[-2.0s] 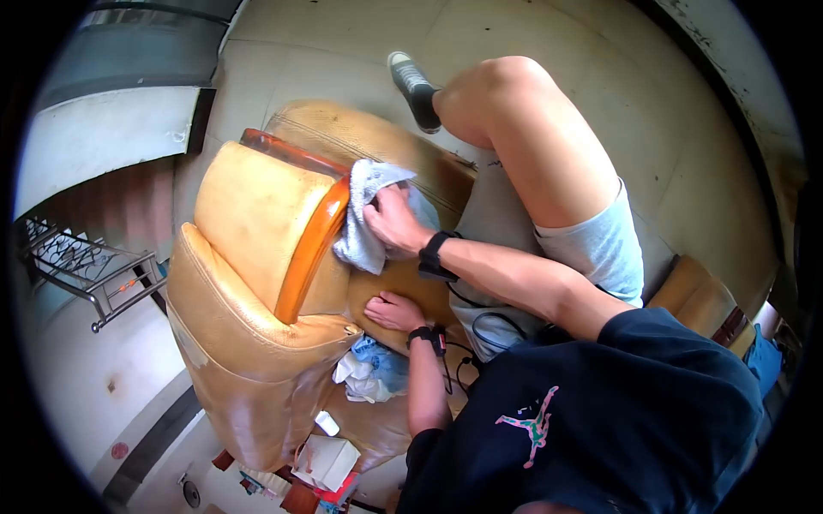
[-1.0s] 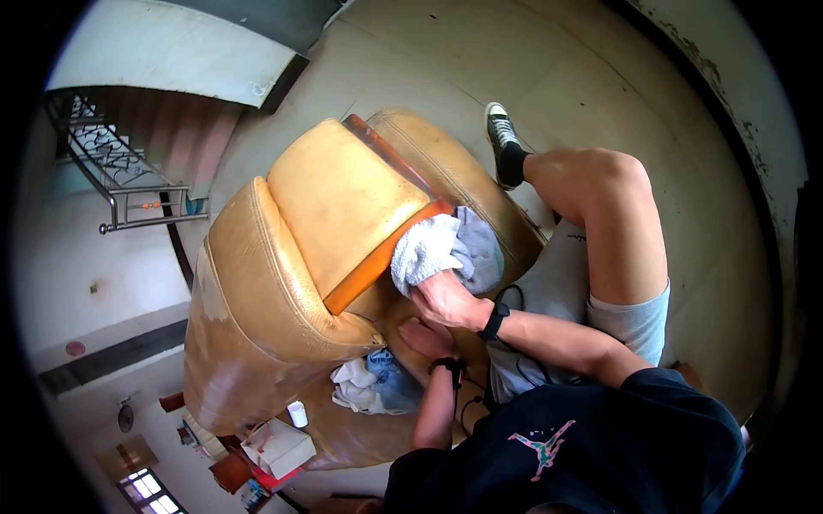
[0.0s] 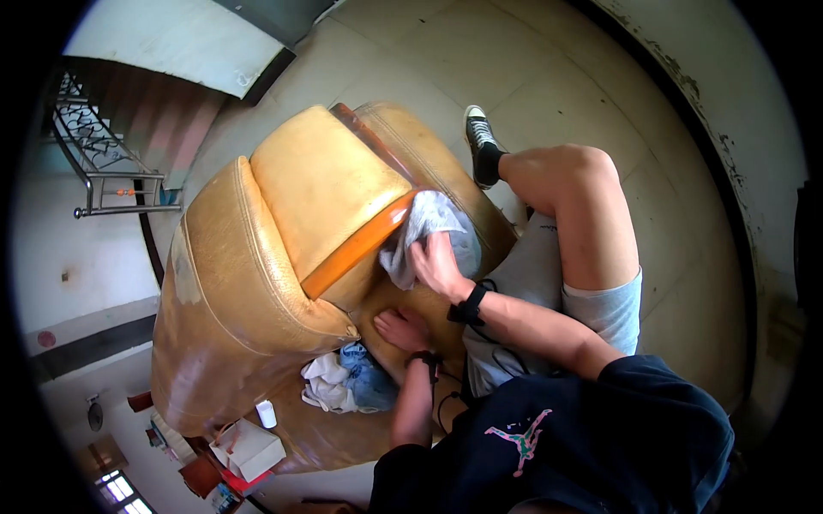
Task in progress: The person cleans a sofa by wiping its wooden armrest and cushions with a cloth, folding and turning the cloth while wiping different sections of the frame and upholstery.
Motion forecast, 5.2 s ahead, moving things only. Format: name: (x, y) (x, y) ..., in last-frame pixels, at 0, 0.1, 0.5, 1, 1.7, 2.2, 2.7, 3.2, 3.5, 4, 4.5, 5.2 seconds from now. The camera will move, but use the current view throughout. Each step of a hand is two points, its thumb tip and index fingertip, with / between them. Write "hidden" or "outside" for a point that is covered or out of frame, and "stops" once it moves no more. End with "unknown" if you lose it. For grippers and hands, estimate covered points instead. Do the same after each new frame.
light blue-grey cleaning cloth: (428, 227) (424, 232) (437, 224) (457, 205) (452, 201) (443, 183) (426, 199) (395, 150) (363, 138) (410, 155) (376, 141) (403, 161)
left hand: (400, 304)/(396, 315) (400, 304)/(396, 316) (400, 304)/(395, 317) (397, 307)/(393, 317) (396, 309)/(392, 320) (401, 307)/(397, 317) (488, 244)/(485, 241) (471, 217)/(464, 215) (470, 188)/(459, 182) (483, 202)/(473, 192) (485, 198)/(477, 188) (484, 208)/(470, 210)
right hand: (416, 243)/(418, 216) (429, 227)/(435, 216) (476, 182)/(473, 179) (492, 163)/(491, 163) (462, 164)/(457, 173) (432, 185)/(430, 195) (419, 181)/(427, 178) (391, 158)/(396, 155) (371, 135)/(372, 134) (410, 175)/(413, 175) (386, 145)/(384, 146) (408, 173)/(409, 175)

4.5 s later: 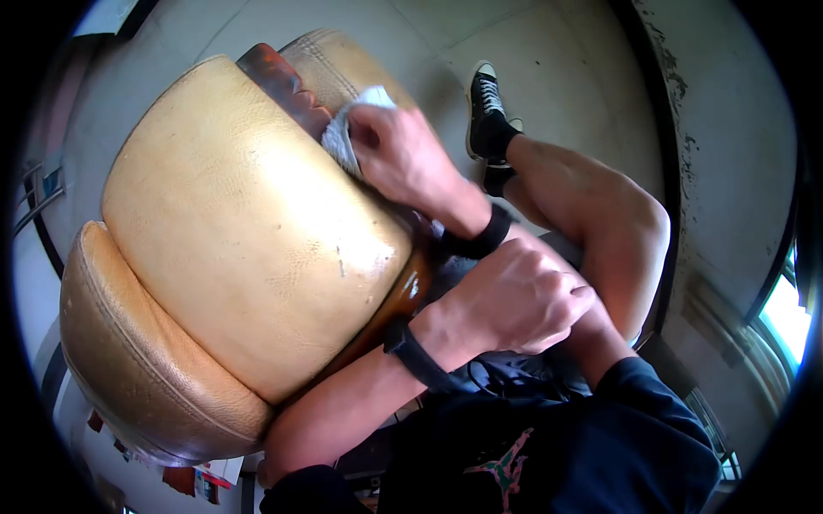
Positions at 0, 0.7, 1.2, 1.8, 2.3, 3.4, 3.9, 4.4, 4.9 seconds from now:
light blue-grey cleaning cloth: (345, 132) (385, 162) (418, 192) (387, 148) (345, 125) (394, 156) (394, 157) (392, 151) (389, 147)
left hand: (563, 312)/(558, 301) (558, 322)/(543, 330) (560, 312)/(544, 322) (559, 295)/(549, 302) (553, 279)/(549, 280) (557, 297)/(545, 305) (557, 300)/(544, 307) (551, 299)/(542, 305) (548, 297)/(540, 300)
right hand: (366, 144)/(361, 143) (396, 188)/(394, 187) (428, 206)/(429, 209) (392, 184)/(392, 180) (349, 138)/(353, 148) (402, 194)/(411, 200) (394, 193)/(401, 199) (389, 188)/(398, 196) (385, 181)/(403, 185)

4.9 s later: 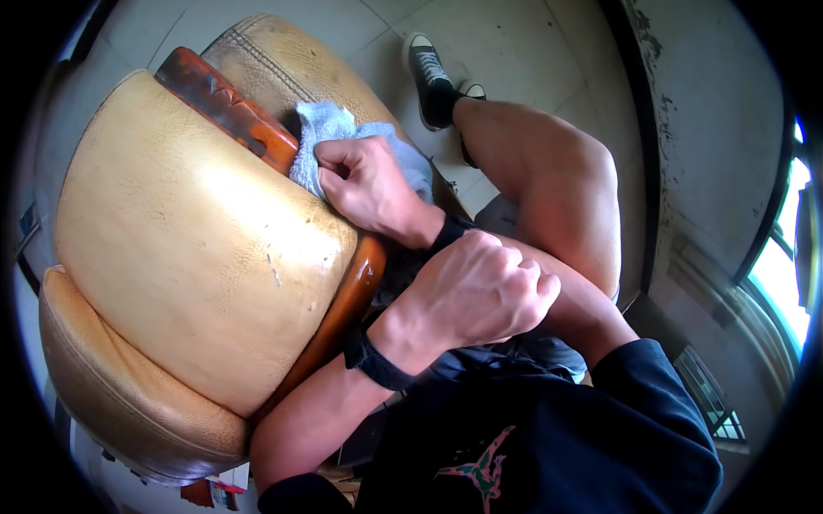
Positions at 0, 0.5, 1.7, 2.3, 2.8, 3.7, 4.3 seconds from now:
light blue-grey cleaning cloth: (324, 134) (299, 133) (254, 133) (251, 127) (307, 139) (504, 110) (650, 219)
left hand: (520, 285)/(510, 291) (526, 284)/(514, 290) (548, 287)/(537, 283) (541, 300)/(528, 293) (529, 299)/(520, 294) (538, 291)/(526, 304) (496, 188)/(487, 144)
right hand: (324, 172)/(344, 174) (311, 168)/(327, 172) (285, 132)/(289, 137) (269, 134)/(292, 142) (322, 158)/(326, 146) (614, 82)/(556, 44) (759, 253)/(778, 210)

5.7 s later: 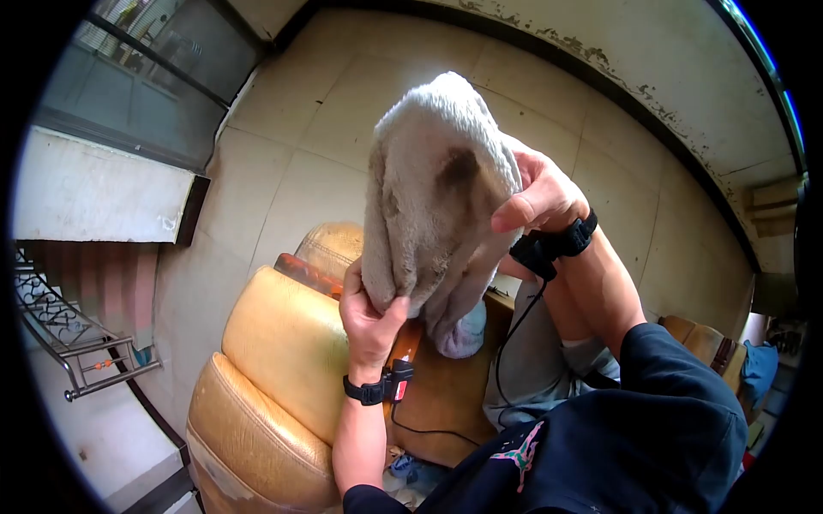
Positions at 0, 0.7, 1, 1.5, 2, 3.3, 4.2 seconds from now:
light blue-grey cleaning cloth: (437, 206) (513, 343) (496, 361) (451, 300) (419, 309) (366, 305) (366, 302)
left hand: (405, 296)/(378, 255) (453, 304)/(468, 290) (479, 322)/(480, 300) (421, 296)/(416, 293) (402, 289)/(400, 281) (379, 298)/(360, 299) (405, 297)/(385, 291)
right hand: (506, 237)/(434, 144) (520, 314)/(529, 332) (541, 364)/(551, 362) (570, 295)/(547, 285) (412, 293)/(400, 257) (328, 288)/(318, 280) (326, 289)/(321, 284)

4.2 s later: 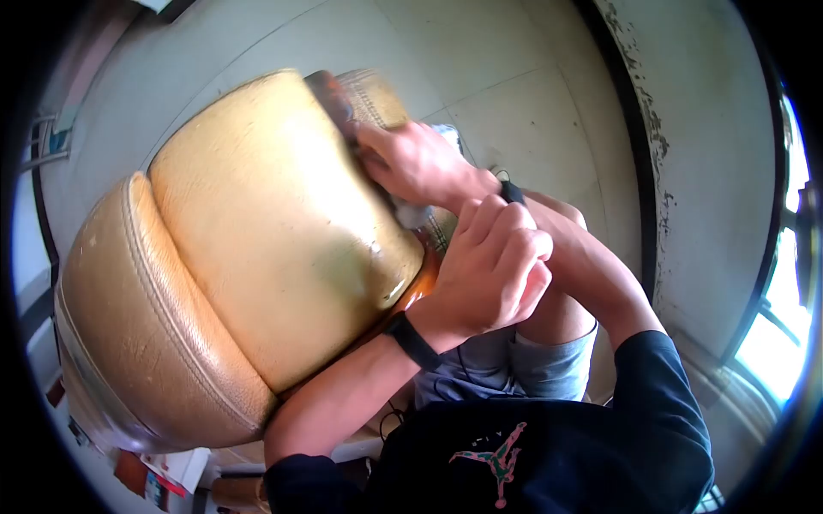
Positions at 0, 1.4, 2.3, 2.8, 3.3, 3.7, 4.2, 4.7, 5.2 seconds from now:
light blue-grey cleaning cloth: (414, 208) (369, 144) (384, 160) (372, 141) (370, 136) (372, 125) (378, 134) (365, 112) (373, 120)
left hand: (536, 259)/(542, 246) (521, 249)/(531, 244) (532, 258)/(537, 248) (528, 257)/(534, 251) (530, 258)/(536, 253) (532, 263)/(539, 256) (534, 263)/(537, 255) stops
right hand: (366, 158)/(362, 147) (320, 93)/(325, 90) (330, 100)/(330, 93) (315, 84)/(325, 82) (318, 84)/(320, 79) (312, 77)/(319, 77) (317, 83)/(324, 85) (307, 64)/(311, 64) (312, 73)/(319, 71)

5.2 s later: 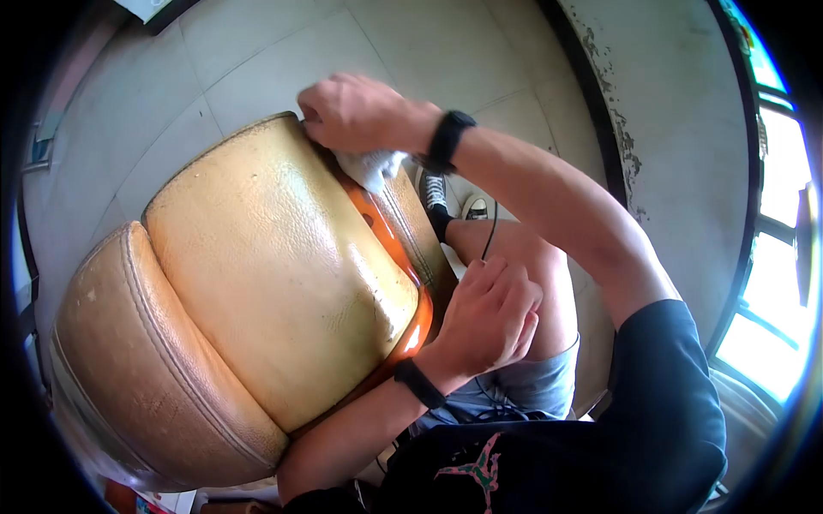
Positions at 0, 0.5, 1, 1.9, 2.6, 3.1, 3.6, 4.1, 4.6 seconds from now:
light blue-grey cleaning cloth: (369, 166) (369, 157) (367, 148) (373, 169) (373, 181) (382, 200) (388, 208) (392, 205) (386, 212)
right hand: (311, 116)/(316, 113) (306, 109)/(319, 112) (309, 107)/(318, 107) (317, 112)/(331, 117) (322, 125)/(338, 122) (331, 145)/(343, 136) (331, 161)/(342, 150) (341, 166)/(351, 154) (343, 157)/(349, 146)

